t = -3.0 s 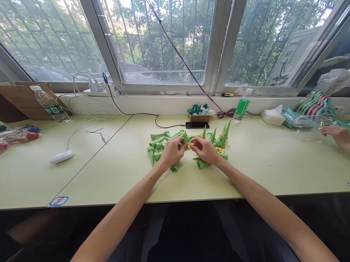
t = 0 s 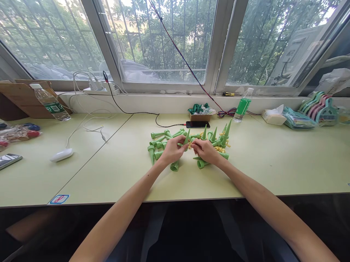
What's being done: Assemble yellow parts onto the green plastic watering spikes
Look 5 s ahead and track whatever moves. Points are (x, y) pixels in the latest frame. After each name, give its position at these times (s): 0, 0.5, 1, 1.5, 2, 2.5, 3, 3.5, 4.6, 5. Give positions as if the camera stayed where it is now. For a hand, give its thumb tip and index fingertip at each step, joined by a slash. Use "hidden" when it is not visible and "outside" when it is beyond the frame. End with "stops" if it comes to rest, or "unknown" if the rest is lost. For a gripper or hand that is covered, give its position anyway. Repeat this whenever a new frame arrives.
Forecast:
green plastic watering spike: (186, 139) (187, 139) (188, 139) (188, 139) (188, 139) (189, 142) (191, 144) (211, 131) (210, 136) hidden
green plastic watering spike: (174, 166) (174, 166) (174, 166) (174, 166) (174, 166) (174, 166) (174, 166) (174, 166) (178, 166) (182, 166)
left hand: (189, 145)/(189, 145) (189, 145)/(189, 145) (189, 145)/(190, 145) (189, 145)/(190, 145) (189, 145)/(190, 145) (190, 147)/(191, 147) (192, 149)/(192, 148) (187, 143)/(187, 145) (186, 149)/(185, 151) (185, 155)/(188, 152)
right hand: (192, 145)/(194, 151) (191, 146)/(192, 148) (191, 146)/(193, 150) (192, 145)/(196, 152) (192, 145)/(194, 151) (191, 143)/(193, 146) (192, 144)/(195, 146) (206, 132)/(205, 134) (204, 136)/(205, 136) (206, 133)/(210, 128)

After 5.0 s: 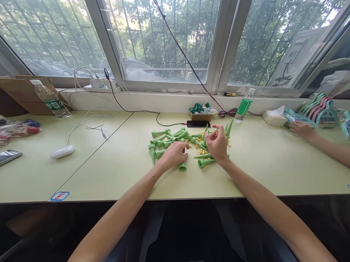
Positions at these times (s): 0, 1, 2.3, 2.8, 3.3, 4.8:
green plastic watering spike: (182, 165) (185, 151) (187, 142) (189, 139) (189, 139) (186, 144)
left hand: (186, 154)/(189, 151) (187, 140)/(188, 136) (190, 139)/(187, 133) (192, 142)/(189, 143) (192, 143)/(188, 146) (188, 148)/(184, 150)
right hand: (207, 133)/(211, 128) (191, 146)/(191, 144) (187, 152)/(189, 151) (188, 149)/(188, 149) (188, 150)/(188, 149) (196, 143)/(194, 142)

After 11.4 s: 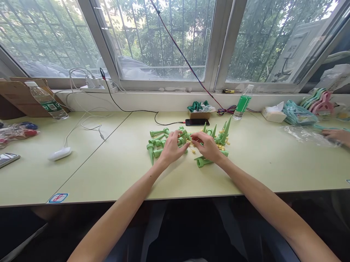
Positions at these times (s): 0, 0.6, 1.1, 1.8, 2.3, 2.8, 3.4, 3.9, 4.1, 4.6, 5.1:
green plastic watering spike: (185, 149) (185, 149) (185, 149) (185, 149) (185, 149) (185, 149) (184, 144) stops
left hand: (189, 143)/(184, 134) (190, 142)/(190, 144) (189, 140)/(189, 144) (187, 137)/(184, 144) (186, 136)/(181, 145) (185, 138)/(180, 132) (186, 146)/(180, 149) (185, 149)/(180, 150) (185, 149)/(180, 150) (187, 144)/(180, 149) (188, 143)/(181, 149)

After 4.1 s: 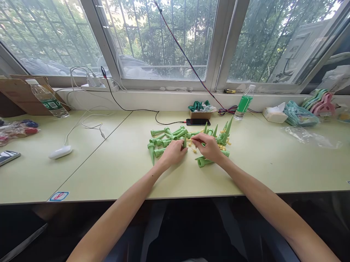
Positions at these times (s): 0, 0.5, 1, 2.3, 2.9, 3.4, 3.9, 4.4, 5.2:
left hand: (186, 148)/(181, 150) (188, 143)/(181, 149) (189, 143)/(182, 149) (187, 140)/(182, 147) (188, 140)/(182, 147) (187, 138)/(182, 147) stops
right hand: (193, 141)/(191, 142) (193, 141)/(191, 142) (192, 141)/(191, 143) (192, 143)/(191, 146) (192, 144)/(191, 147) (192, 144)/(191, 147) (192, 143)/(192, 147) (191, 144)/(191, 148) (188, 147)/(190, 146)

